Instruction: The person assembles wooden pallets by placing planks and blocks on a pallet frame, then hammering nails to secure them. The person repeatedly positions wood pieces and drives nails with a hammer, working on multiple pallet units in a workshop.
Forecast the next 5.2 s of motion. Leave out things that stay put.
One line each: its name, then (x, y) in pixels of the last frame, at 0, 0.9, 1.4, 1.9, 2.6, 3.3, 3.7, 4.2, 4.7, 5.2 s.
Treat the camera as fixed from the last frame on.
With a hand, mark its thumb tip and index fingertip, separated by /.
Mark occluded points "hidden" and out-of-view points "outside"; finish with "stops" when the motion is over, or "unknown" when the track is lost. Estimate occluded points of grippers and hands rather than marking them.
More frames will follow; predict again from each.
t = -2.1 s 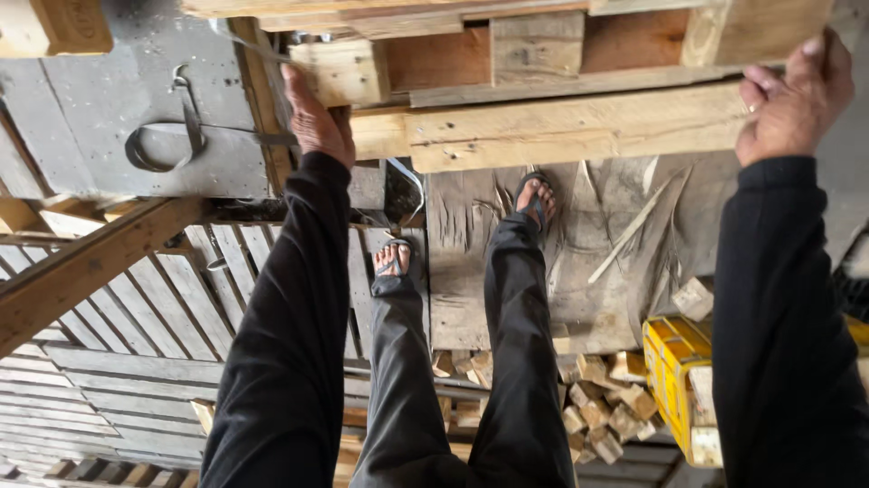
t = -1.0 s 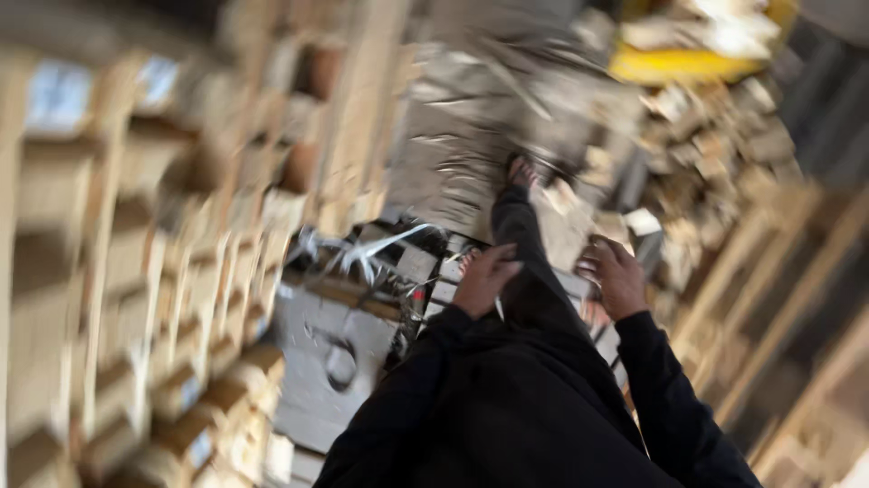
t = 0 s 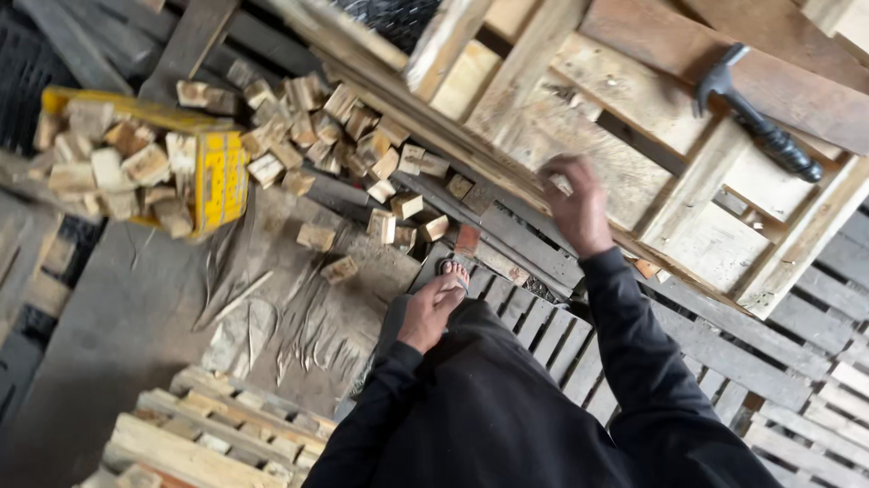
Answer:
brown cracked wooden block: (387, 228) (387, 228) (387, 228) (378, 232) (333, 243) (347, 248) (350, 245) (443, 242) hidden hidden
pale weathered wooden block: (406, 205) (406, 205) (406, 205) (403, 215) (341, 279) (353, 298) (351, 300) (409, 321) (592, 120) (569, 164)
light cream wooden block: (376, 222) (376, 222) (376, 222) (376, 222) (376, 222) (368, 230) (391, 228) (516, 262) (664, 116) (647, 121)
left hand: (461, 292)/(455, 275) (461, 301)/(457, 293) (370, 320)/(365, 317) (395, 245)/(369, 231) (323, 253)/(346, 251) (336, 254)/(358, 258) (336, 257)/(361, 258) (412, 248)/(445, 256) (574, 45)/(555, 34) (579, 136)/(562, 140)
right hand: (536, 176)/(540, 166) (609, 171)/(624, 161) (367, 317)/(371, 316) (407, 205)/(409, 217) (344, 278)/(343, 255) (361, 225)/(379, 216) (406, 221)/(398, 219) (546, 260)/(541, 255) (642, 125)/(693, 105) (630, 159)/(651, 118)

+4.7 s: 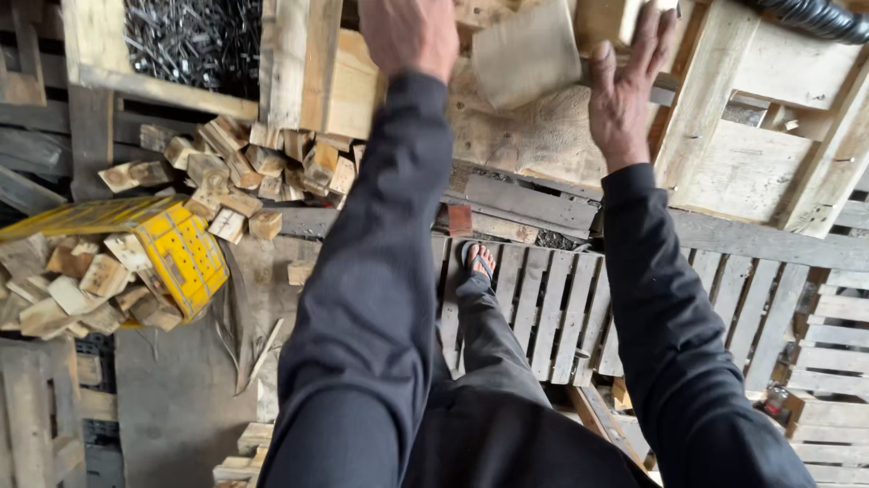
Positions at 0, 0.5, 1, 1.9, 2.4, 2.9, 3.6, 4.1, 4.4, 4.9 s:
pale weathered wooden block: (527, 57) (520, 118) (507, 104) (509, 109) (516, 85) stops
light cream wooden block: (618, 20) (599, 32) (583, 41) (583, 16) (636, 72) (620, 85) (465, 151) (477, 138) (518, 128) (526, 93)
black claw hammer: (808, 14) (808, 14) (808, 14) (808, 14) (808, 14) (808, 14) outside (738, 68) (667, 183) (638, 142)
left hand: outside (520, 80)/(503, 91) (515, 142)/(469, 88) (512, 156)/(485, 85) (579, 159)/(490, 65) (581, 121)/(536, 38) (425, 162)/(464, 159) (422, 150)/(495, 145) (448, 134)/(510, 132) (465, 100)/(533, 112)
right hand: (593, 42)/outside (594, 83)/(603, 24) (587, 97)/(580, 32) (591, 72)/outside (687, 55)/(603, 87) (652, 74)/(571, 122) (756, 31)/outside (729, 151)/(723, 154) (670, 250)/(650, 251) (667, 192)/(652, 208)

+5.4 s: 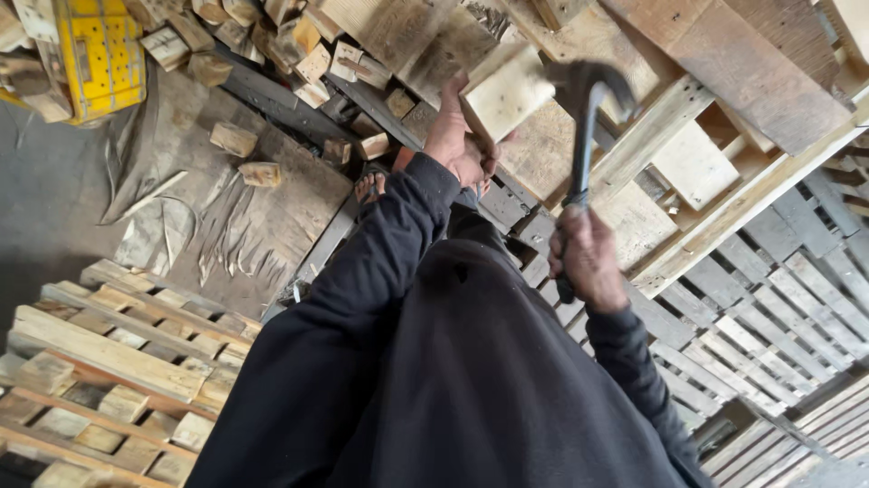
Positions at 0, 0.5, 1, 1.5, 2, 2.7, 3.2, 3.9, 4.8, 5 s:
light cream wooden block: (508, 95) (517, 105) (508, 95) (491, 67) (495, 67) (510, 60) (511, 58) (515, 58) (510, 76) (507, 73)
black claw hammer: (581, 165) (574, 175) (568, 168) (626, 174) (618, 167) (770, 333) (802, 380) (553, 158) (556, 171) (602, 173)
left hand: (460, 76)/(504, 113) (474, 81)/(501, 118) (466, 79)/(499, 109) (447, 69)/(454, 66) (499, 121)/(448, 64) (516, 117)/(463, 63) (521, 118)/(467, 63) (516, 116)/(466, 60) (488, 129)/(457, 11) (504, 129)/(488, 17)
right hand: (584, 206)/(564, 224) (570, 214)/(556, 223) (573, 207)/(552, 213) (595, 222)/(577, 229) (594, 229)/(569, 226) (669, 303)/(639, 256) (733, 349)/(698, 277) (558, 204)/(553, 214) (548, 215)/(535, 229) (575, 233)/(561, 233)

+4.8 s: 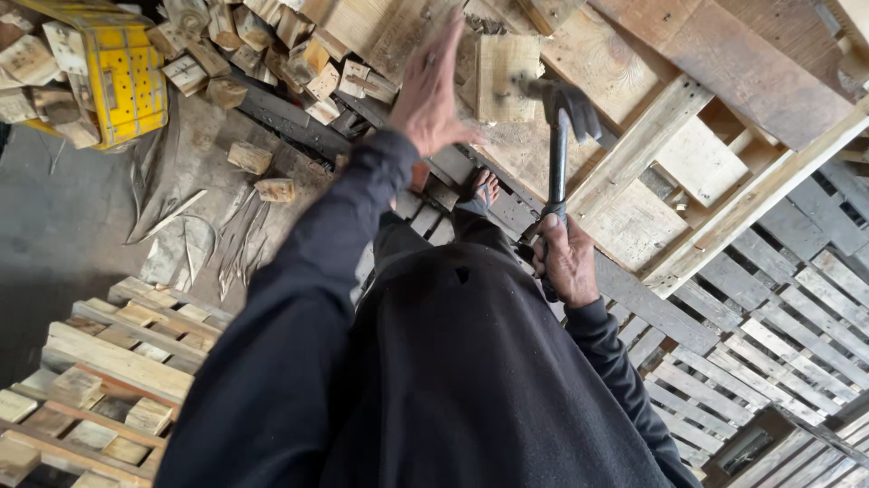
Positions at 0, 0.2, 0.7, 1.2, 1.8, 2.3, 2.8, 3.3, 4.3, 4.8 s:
brown cracked wooden block: (550, 12) (550, 12) (550, 12) (550, 12) (550, 12) (550, 12) (512, 41) (474, 71) (516, 94) (517, 92)
light cream wooden block: (508, 79) (505, 76) (509, 74) (511, 73) (509, 68) (635, 60) (583, 28) stops
black claw hammer: (558, 169) (603, 168) (665, 164) (723, 150) (543, 174) (686, 190) (588, 183) (560, 201) (601, 136) (578, 138)
left hand: (489, 132)/(452, 19) (506, 132)/(483, 22) (519, 141)/(475, 37) (528, 141)/(482, 40) (520, 144)/(479, 43) (604, 105)/outside unknown
right hand: (552, 214)/(541, 229) (579, 230)/(566, 232) (649, 245)/(613, 255) (661, 265)/(629, 251) (556, 223)/(552, 235) (649, 239)/(625, 246) (573, 229)/(561, 242) (545, 239)/(537, 255) (598, 202)/(581, 219) (587, 191)/(576, 211)

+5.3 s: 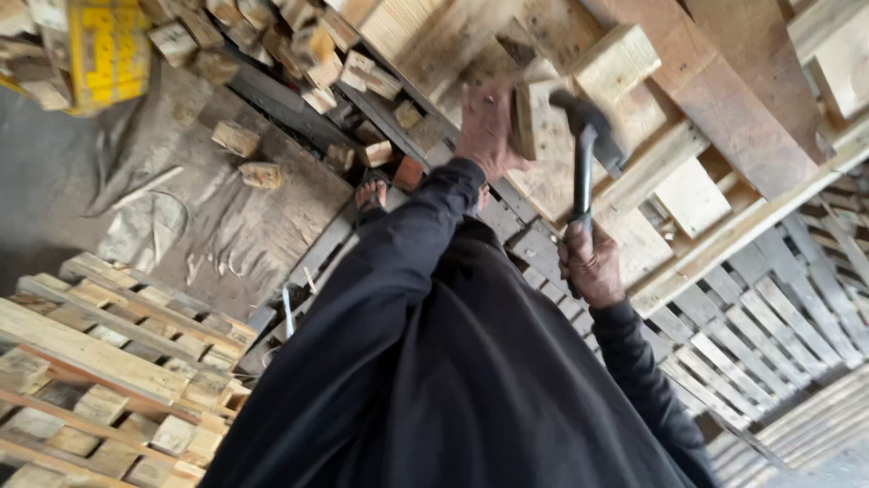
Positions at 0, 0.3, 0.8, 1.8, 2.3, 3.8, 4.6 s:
brown cracked wooden block: (540, 119) (540, 120) (521, 129) (543, 153) (547, 208) (489, 118) hidden
pale weathered wooden block: (539, 70) (539, 70) (539, 70) (539, 70) (538, 115) (485, 104) (541, 108)
black claw hammer: (582, 176) (589, 173) (686, 209) (687, 217) (687, 217) (687, 217) (678, 214)
left hand: (536, 176)/(519, 79) (540, 166)/(517, 77) (480, 110)/(513, 123) (477, 151)/(458, 133) (494, 158)/(496, 85) (450, 149)/(399, 83) (515, 142)/(499, 81)
right hand: (575, 225)/(567, 235) (583, 217)/(571, 231) (661, 247)/(676, 255) (531, 182)/(558, 145) (545, 240)/(575, 195) (491, 152)/(532, 99) (630, 241)/(636, 232)

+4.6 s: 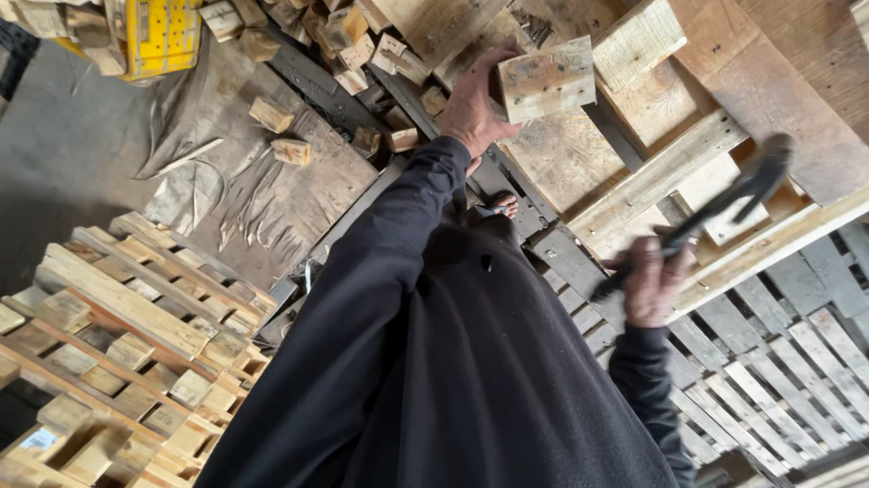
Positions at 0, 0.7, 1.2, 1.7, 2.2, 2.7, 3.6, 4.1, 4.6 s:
pale weathered wooden block: (546, 79) (531, 131) (595, 193) (585, 190) (595, 186) (580, 132) (532, 80) (545, 70) (526, 70)
black claw hammer: (706, 214) (619, 221) (638, 272) (583, 283) (596, 277) (646, 264) (757, 148) (774, 129) (610, 131)
left hand: (531, 126)/(515, 57) (536, 170)/(538, 95) (538, 216)/(553, 154) (528, 215)/(539, 148) (533, 217)/(546, 155) (521, 174)/(506, 100) (534, 126)/(529, 55) (554, 106)/(528, 26) (558, 102)/(538, 15)
right hand: (649, 241)/(658, 233) (582, 248)/(586, 251) (603, 301)/(587, 292) (563, 301)/(544, 296) (572, 291)/(549, 287) (591, 288)/(597, 285) (700, 218)/(653, 221) (709, 204)/(670, 207) (633, 180)/(616, 216)

